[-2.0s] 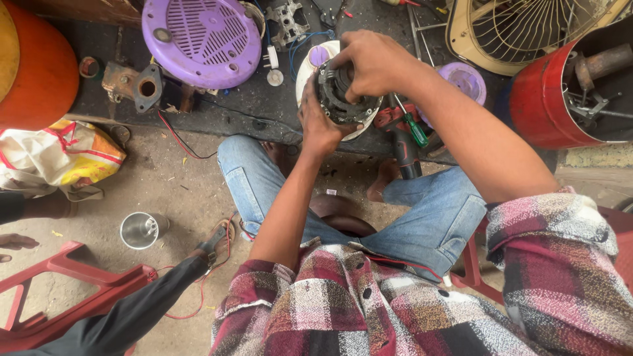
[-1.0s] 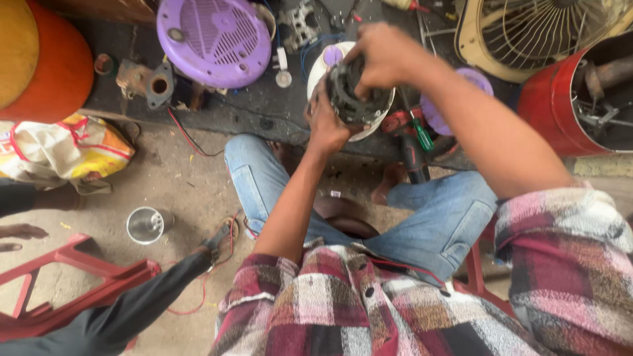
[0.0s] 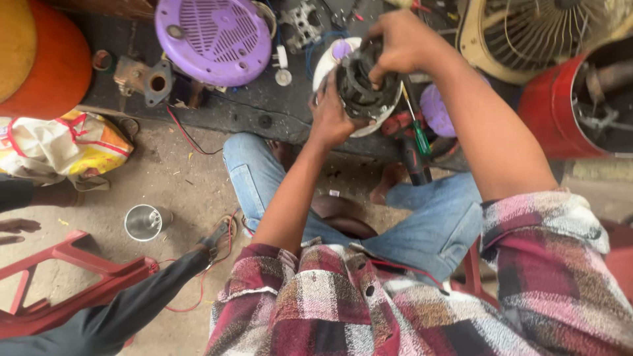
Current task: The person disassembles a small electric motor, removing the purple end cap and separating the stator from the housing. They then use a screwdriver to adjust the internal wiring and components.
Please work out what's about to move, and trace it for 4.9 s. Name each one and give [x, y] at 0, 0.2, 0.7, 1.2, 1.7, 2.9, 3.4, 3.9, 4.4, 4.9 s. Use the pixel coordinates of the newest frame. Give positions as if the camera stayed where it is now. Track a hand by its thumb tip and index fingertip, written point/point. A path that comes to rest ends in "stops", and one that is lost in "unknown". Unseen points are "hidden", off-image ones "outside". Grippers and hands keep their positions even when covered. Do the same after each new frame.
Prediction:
electric motor with metal frame and wires: [366, 85] [365, 80] [384, 73] [392, 71] [389, 70] [397, 71] [381, 73] [361, 69] [362, 62] [369, 59]
white housing with purple knob: [333, 71] [332, 67] [360, 93] [365, 94] [373, 95] [387, 57] [382, 70] [354, 62] [348, 57] [351, 56]
left hand: [374, 124]/[332, 62] [377, 121]/[331, 60] [391, 96]/[366, 46] [410, 78]/[380, 38] [404, 72]/[385, 41] [397, 91]/[387, 52] [327, 66]/[329, 57] [331, 64]/[332, 50] [328, 59]/[329, 42] [335, 60]/[334, 43]
right hand: [378, 85]/[369, 47] [373, 84]/[375, 42] [407, 67]/[424, 49] [400, 80]/[410, 61] [403, 80]/[415, 60] [403, 80]/[414, 61] [399, 70]/[420, 33] [353, 106]/[365, 34] [361, 71]/[371, 27] [366, 69]/[376, 23]

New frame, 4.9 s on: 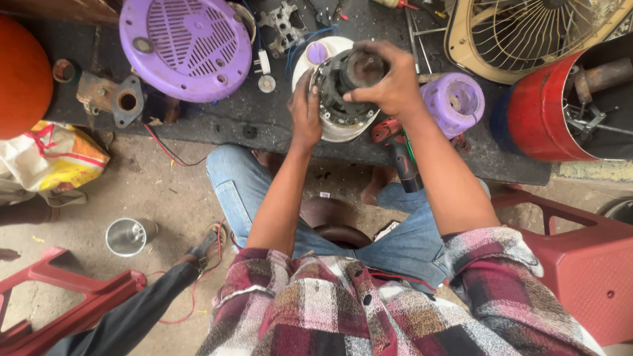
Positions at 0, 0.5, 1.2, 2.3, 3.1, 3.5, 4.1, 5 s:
electric motor with metal frame and wires: [349, 85] [347, 87] [370, 81] [396, 82] [485, 139] [468, 135] [452, 165] [426, 193]
white housing with purple knob: [330, 84] [333, 79] [337, 69] [343, 80] [364, 89] [370, 91] [374, 93] [370, 99]
left hand: [314, 85]/[312, 65] [310, 86]/[306, 71] [379, 123]/[323, 68] [383, 133]/[331, 78] [369, 138]/[347, 85] [370, 140]/[357, 94] [356, 100]/[354, 94] [345, 108]/[342, 101]
right hand: [346, 96]/[355, 48] [349, 107]/[351, 58] [377, 101]/[387, 55] [399, 97]/[429, 45] [504, 172]/[572, 125] [498, 167]/[545, 115] [444, 199]/[494, 162] [409, 218]/[472, 198]

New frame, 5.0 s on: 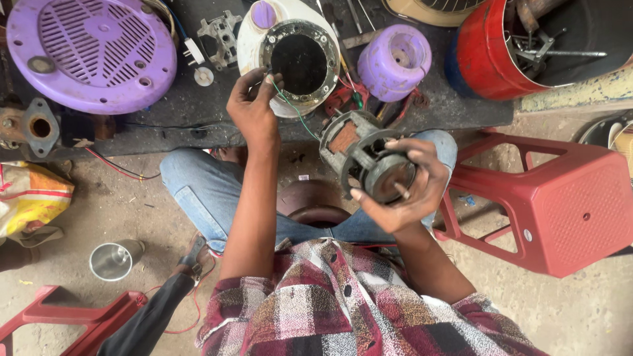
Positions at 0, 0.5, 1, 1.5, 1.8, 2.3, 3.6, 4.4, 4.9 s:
electric motor with metal frame and wires: [366, 158] [369, 160] [343, 129] [315, 97] [300, 104] [298, 102] [301, 93] [306, 95] [306, 96]
white housing with purple knob: [289, 59] [289, 57] [268, 16] [264, 23] stops
left hand: [269, 78]/[265, 70] [286, 79]/[288, 82] [270, 34]/[260, 31] [274, 15]/[260, 3] [294, 118]/[284, 109] [294, 106]/[282, 110] [317, 107]/[280, 77] [317, 108]/[284, 78] [322, 110]/[286, 78]
right hand: [354, 191]/[414, 153] [365, 182]/[412, 144] [357, 149]/[377, 105] [336, 103]/[339, 88] [324, 117]/[333, 94] [326, 118]/[331, 103] [330, 122]/[332, 119] [332, 121]/[331, 119] [333, 117]/[335, 114]

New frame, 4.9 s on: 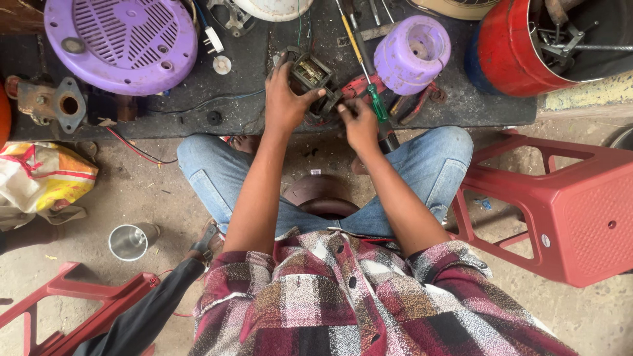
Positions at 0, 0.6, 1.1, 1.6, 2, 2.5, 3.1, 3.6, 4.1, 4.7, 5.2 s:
electric motor with metal frame and wires: [311, 79] [302, 81] [302, 81] [302, 81] [302, 81] [302, 81] [293, 80] [292, 83] [315, 76] [294, 70] [206, 32]
purple cup-shaped end cap: [412, 54] [412, 54] [412, 54] [412, 54] [412, 54] [412, 54] [412, 54] [412, 54] [412, 54] [398, 56] [408, 20]
left hand: [325, 93]/[290, 60] [294, 96]/[264, 80] [303, 111]/[305, 112] [227, 92]/[227, 72] [294, 143]/[283, 123] [295, 139]/[290, 133] [289, 135]/[284, 130] [289, 135]/[283, 132] [286, 131]/[271, 119] [295, 99]/[276, 54] [200, 45]/[181, 14]
right hand: [336, 100]/[340, 98] [342, 114]/[340, 115] [332, 149]/[334, 148] [334, 149]/[335, 148] [340, 140]/[344, 125] [336, 97]/[337, 96] [286, 112]/[304, 49] [278, 104]/[300, 41] [311, 104]/[329, 45] [374, 75]/[395, 22] [405, 50]/[419, 24]

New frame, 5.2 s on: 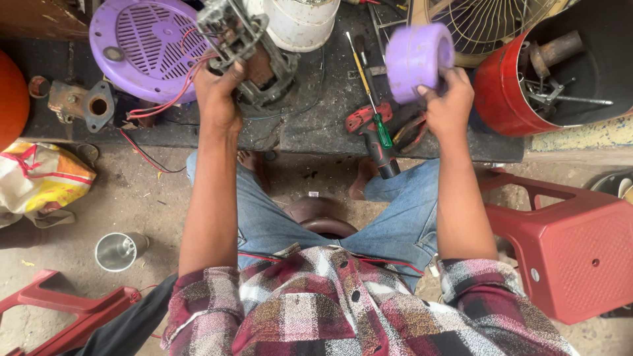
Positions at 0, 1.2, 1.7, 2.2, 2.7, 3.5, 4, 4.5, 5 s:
electric motor with metal frame and wires: [247, 54] [293, 105] [306, 106] [312, 108] [311, 114] [308, 117] [314, 114] [302, 114] [304, 113]
purple cup-shaped end cap: [418, 62] [316, 130] [319, 133] [322, 134] [318, 136] [312, 141] stops
long screwdriver with green handle and yellow sleeve: [367, 87] [367, 87] [367, 87] [367, 87] [367, 87] [363, 96] [425, 98] [363, 110] [356, 106]
left hand: [243, 64]/[227, 37] [311, 117]/[272, 90] [326, 130]/[283, 97] [330, 132]/[287, 98] [326, 139]/[286, 101] [323, 184]/[303, 169] [329, 131]/[294, 91] [313, 141]/[292, 87] [317, 142]/[294, 86]
right hand: [418, 88]/[431, 66] [340, 137]/[337, 134] [340, 141]/[335, 137] [340, 144]/[336, 140] [339, 146]/[335, 143] [380, 123]/[388, 115] [476, 71]/[527, 54] [463, 62]/[452, 42] [438, 42]/[415, 35]

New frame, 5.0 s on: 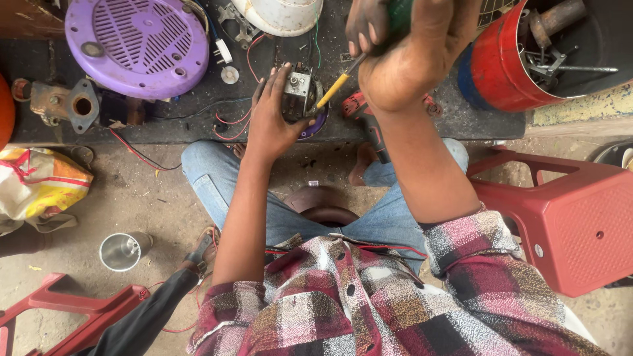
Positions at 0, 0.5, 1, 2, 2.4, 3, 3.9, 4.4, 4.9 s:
electric motor with metal frame and wires: [297, 94] [298, 95] [296, 95] [296, 100] [300, 122] [297, 137] stops
long screwdriver with green handle and yellow sleeve: [346, 74] [343, 68] [336, 70] [325, 95] [327, 133] [353, 164] [347, 177] [331, 173] [331, 175]
left hand: [312, 123]/[285, 64] [312, 123]/[283, 65] [312, 123]/[282, 66] [312, 126]/[281, 73] [314, 144]/[285, 97] [329, 171]/[329, 145] [336, 179]/[334, 173] [329, 181]/[323, 179] [329, 184]/[317, 176]
right hand: outside outside outside [390, 17]/[359, 41] [382, 88]/[370, 111] [435, 156]/[375, 176] [375, 226]/[375, 186] [342, 206]/[331, 186] [337, 199]/[327, 187]

